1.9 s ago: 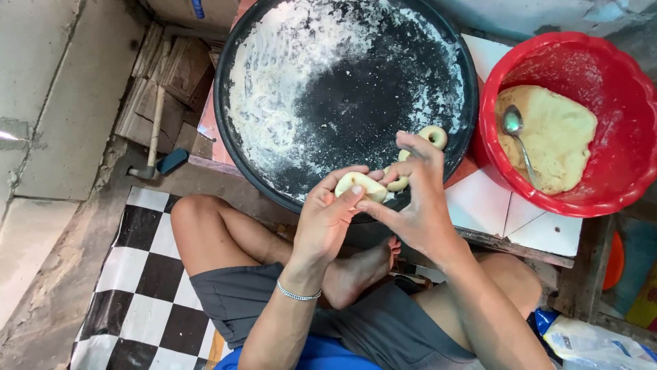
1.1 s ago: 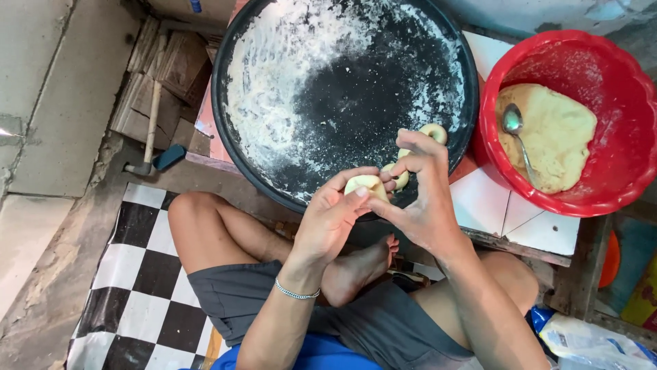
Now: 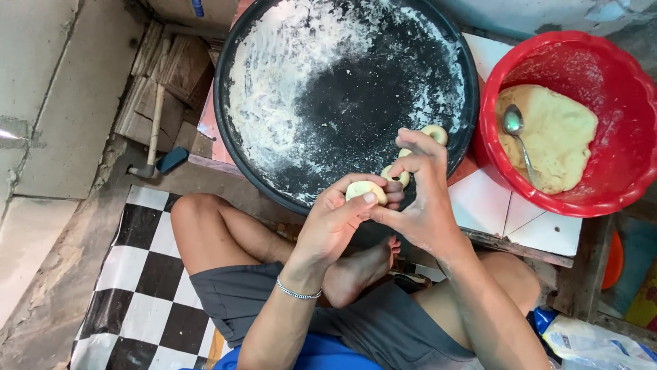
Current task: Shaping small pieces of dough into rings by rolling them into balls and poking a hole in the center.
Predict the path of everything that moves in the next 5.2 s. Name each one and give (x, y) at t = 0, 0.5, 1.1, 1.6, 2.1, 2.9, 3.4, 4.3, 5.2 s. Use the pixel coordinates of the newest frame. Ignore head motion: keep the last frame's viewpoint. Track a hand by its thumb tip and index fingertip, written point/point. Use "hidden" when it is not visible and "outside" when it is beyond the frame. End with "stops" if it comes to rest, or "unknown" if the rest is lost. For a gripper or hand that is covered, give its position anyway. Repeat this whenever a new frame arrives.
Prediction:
small piece of pale dough: (365, 192) (363, 195) (360, 192) (363, 196) (362, 198) hidden hidden hidden (372, 250)
left hand: (377, 194)/(388, 177) (365, 180)/(382, 168) (365, 195)/(376, 170) (367, 199)/(382, 167) (338, 177)/(356, 145) (322, 184)/(378, 154) (304, 192)/(372, 138) (295, 169)/(372, 140) (339, 198)/(395, 172)
right hand: (362, 202)/(396, 173) (371, 194)/(385, 171) (369, 200)/(382, 183) (369, 211)/(366, 178) (371, 208)/(361, 176) (344, 228)/(326, 198) (323, 283)/(291, 247) (352, 244)/(327, 217) (349, 248)/(333, 211)

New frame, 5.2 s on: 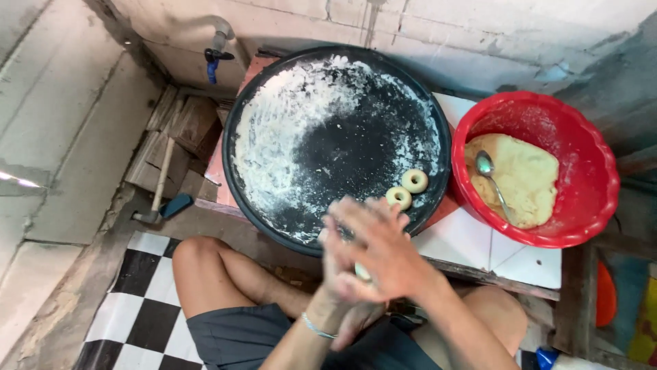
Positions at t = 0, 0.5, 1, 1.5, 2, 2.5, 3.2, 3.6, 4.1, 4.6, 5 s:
small piece of pale dough: (362, 271) (349, 265) (359, 280) (360, 273) (361, 267) (354, 260) (345, 273) (355, 264) (351, 257) (351, 264) (347, 266)
left hand: (333, 225)/(380, 202) (289, 211)/(353, 183) (332, 226)/(398, 215) (304, 205)/(372, 189) (332, 228)/(381, 209) (304, 212)/(373, 196) (297, 220)/(366, 195) (295, 216)/(365, 194) (291, 204)/(360, 183) (329, 248)/(354, 220) (306, 222)/(374, 206)
right hand: (341, 270)/(327, 236) (341, 291)/(317, 274) (343, 295)/(318, 276) (333, 283)/(328, 260) (336, 284)/(319, 261) (331, 287)/(325, 265) (322, 304)/(305, 270) (327, 289)/(315, 253) (330, 281)/(325, 257) (325, 285)/(311, 256) (339, 267)/(318, 233)

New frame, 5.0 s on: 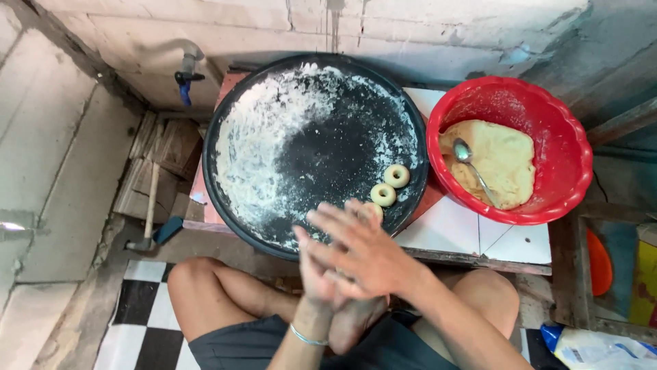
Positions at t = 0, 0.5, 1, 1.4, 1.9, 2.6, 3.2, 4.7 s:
small piece of pale dough: (336, 268) (330, 271) (344, 268) (354, 266) (342, 283) (338, 277) (335, 271) (345, 274)
left hand: (292, 229)/(357, 206) (277, 221)/(340, 189) (300, 231)/(354, 203) (283, 230)/(347, 204) (304, 233)/(365, 204) (298, 220)/(352, 192) (308, 232)/(352, 194) (279, 219)/(344, 194)
right hand: (327, 270)/(302, 238) (312, 300)/(290, 270) (330, 284)/(304, 248) (344, 269)/(321, 233) (324, 304)/(295, 282) (313, 276)/(299, 241) (312, 293)/(290, 269) (336, 272)/(317, 252)

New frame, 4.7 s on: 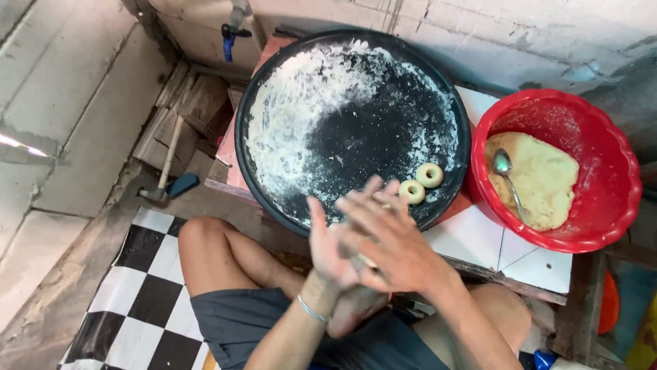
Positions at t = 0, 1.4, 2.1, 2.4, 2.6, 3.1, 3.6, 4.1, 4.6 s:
small piece of pale dough: (368, 261) hidden (365, 264) (364, 253) (363, 245) (362, 242) (360, 239) (366, 258) hidden
left hand: (306, 197)/(378, 181) (321, 206)/(385, 190) (339, 229)/(404, 205) (328, 209)/(394, 188) (308, 198)/(378, 180) (336, 243)/(376, 199) (299, 196)/(355, 164) (343, 219)/(392, 197) (302, 202)/(365, 175)
right hand: (359, 258)/(343, 235) (332, 289)/(309, 257) (335, 291)/(315, 256) (337, 283)/(313, 259) (351, 269)/(330, 237) (336, 276)/(316, 239) (336, 262)/(325, 234) (349, 280)/(323, 247) (365, 261)/(337, 231)

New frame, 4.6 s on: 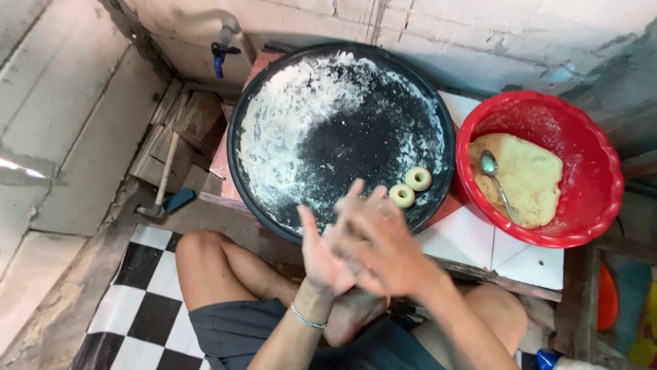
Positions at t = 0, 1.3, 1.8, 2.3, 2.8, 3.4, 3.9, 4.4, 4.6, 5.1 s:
small piece of pale dough: hidden hidden (353, 262) (350, 270) (346, 279) (345, 261) (351, 261) (357, 261) (359, 261) (353, 253)
left hand: (294, 210)/(354, 182) (295, 211)/(362, 186) (320, 213)/(370, 196) (304, 209)/(371, 192) (298, 212)/(362, 187) (295, 210)/(360, 186) (319, 215)/(382, 197) (297, 201)/(359, 195) (321, 217)/(383, 206) (294, 210)/(359, 185)
right hand: (355, 265)/(327, 237) (346, 261)/(328, 237) (331, 289)/(308, 261) (342, 269)/(323, 238) (329, 288)/(305, 268) (334, 280)/(314, 256) (340, 278)/(313, 252) (344, 281)/(324, 244) (339, 283)/(318, 254) (342, 281)/(320, 251)

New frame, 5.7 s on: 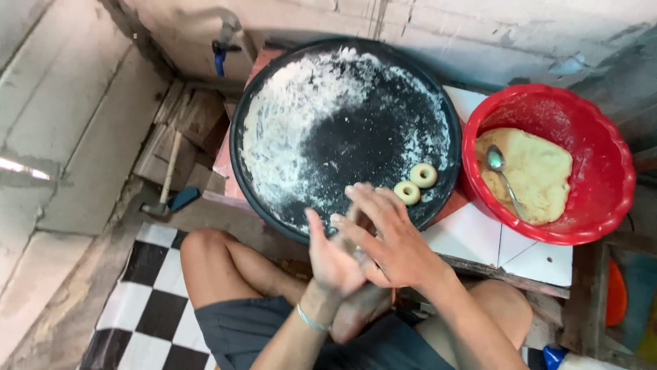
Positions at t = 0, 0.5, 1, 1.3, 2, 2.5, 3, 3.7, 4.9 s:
small piece of pale dough: hidden hidden hidden (357, 260) hidden hidden hidden (358, 256) (361, 281)
left hand: (309, 215)/(368, 199) (315, 223)/(374, 197) (306, 213)/(371, 197) (316, 222)/(377, 203) (315, 212)/(376, 201) (319, 225)/(378, 200) (305, 213)/(372, 195) (295, 214)/(362, 192) (302, 221)/(373, 200)
right hand: (351, 261)/(332, 232) (330, 307)/(296, 275) (344, 270)/(324, 240) (340, 286)/(312, 252) (349, 270)/(329, 244) (326, 284)/(304, 267) (342, 263)/(324, 238) (344, 276)/(324, 252) (342, 284)/(328, 262)

